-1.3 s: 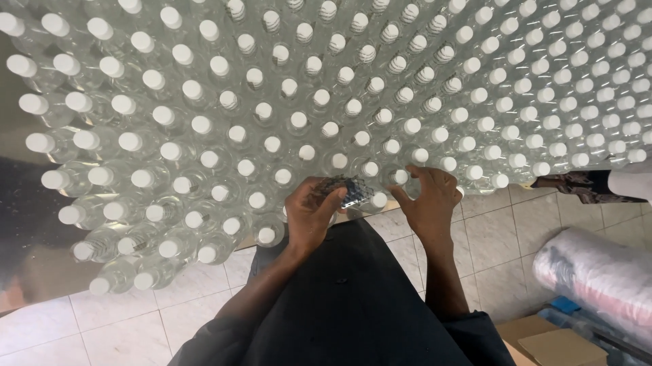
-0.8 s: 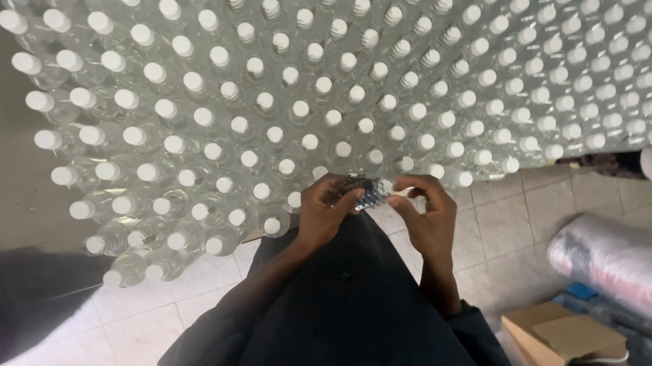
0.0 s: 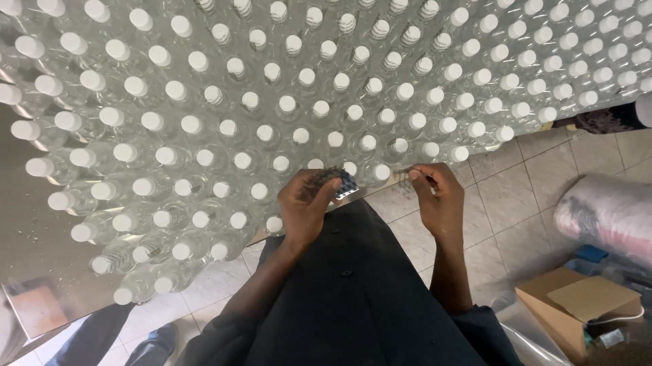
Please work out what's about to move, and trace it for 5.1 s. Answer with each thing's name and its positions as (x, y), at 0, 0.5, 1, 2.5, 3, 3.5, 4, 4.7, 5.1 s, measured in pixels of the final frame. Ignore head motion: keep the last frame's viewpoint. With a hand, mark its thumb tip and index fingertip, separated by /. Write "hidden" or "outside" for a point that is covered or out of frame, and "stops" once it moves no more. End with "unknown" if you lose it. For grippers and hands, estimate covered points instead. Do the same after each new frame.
bunch of printed plastic cap seals: (336, 184) (329, 188) (320, 184) (298, 204) (331, 217) (280, 247) (236, 254) (259, 257) (316, 269)
clear printed plastic cap seal: (405, 181) (390, 175) (384, 176) hidden hidden hidden hidden hidden hidden
clear printed plastic cap seal: hidden hidden hidden (361, 190) (344, 213) (351, 202) (438, 164) (424, 153) (427, 159)
left hand: (335, 181)/(329, 176) (327, 186)/(321, 178) (322, 183)/(315, 175) (300, 200)/(293, 194) (339, 213)/(331, 209) (278, 243)/(273, 243) (237, 254)/(229, 250) (261, 253)/(255, 246) (316, 273)/(315, 259)
right hand: (415, 171)/(415, 169) (400, 162)/(401, 170) (371, 175)/(386, 170) (370, 176)/(369, 182) (349, 200)/(350, 201) (358, 190)/(362, 198) (450, 166)/(443, 176) (432, 146)/(438, 152) (416, 153)/(432, 149)

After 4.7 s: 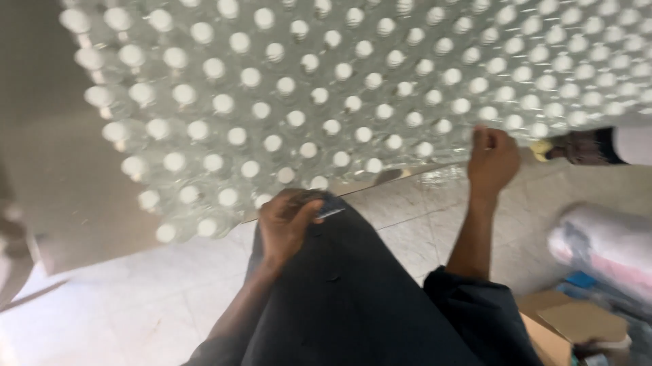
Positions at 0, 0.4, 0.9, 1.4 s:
bunch of printed plastic cap seals: (320, 205) (375, 222) (407, 217) (414, 206)
left hand: (323, 201)/(317, 195) (377, 224)/(373, 214) (410, 221)/(407, 207) (417, 210)/(410, 201)
right hand: (482, 129)/(486, 135) (465, 135)/(483, 132) (468, 137)/(480, 132) (460, 187)/(460, 176)

